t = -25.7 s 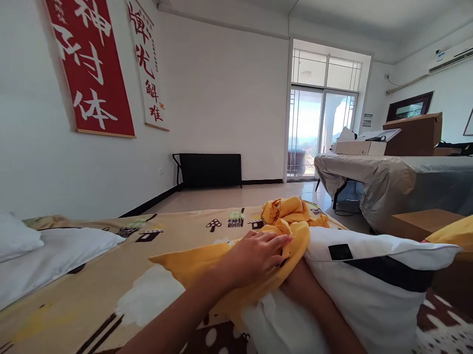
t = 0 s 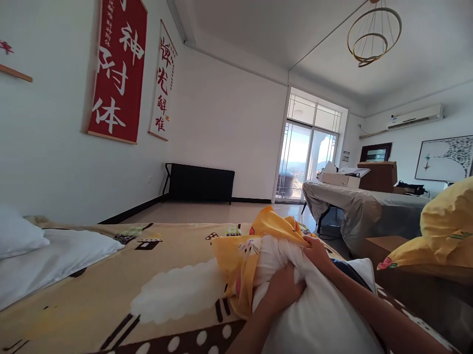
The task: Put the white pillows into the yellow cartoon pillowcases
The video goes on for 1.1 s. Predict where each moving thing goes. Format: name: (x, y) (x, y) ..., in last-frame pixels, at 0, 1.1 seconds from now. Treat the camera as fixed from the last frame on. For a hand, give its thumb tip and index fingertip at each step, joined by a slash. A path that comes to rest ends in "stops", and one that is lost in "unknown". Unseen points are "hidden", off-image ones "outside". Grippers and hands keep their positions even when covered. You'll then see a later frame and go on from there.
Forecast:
white pillow with dark stripe: (314, 300) (328, 294)
left hand: (305, 283)/(295, 264) (281, 259)/(281, 277)
right hand: (305, 246)/(299, 246) (299, 228)/(292, 223)

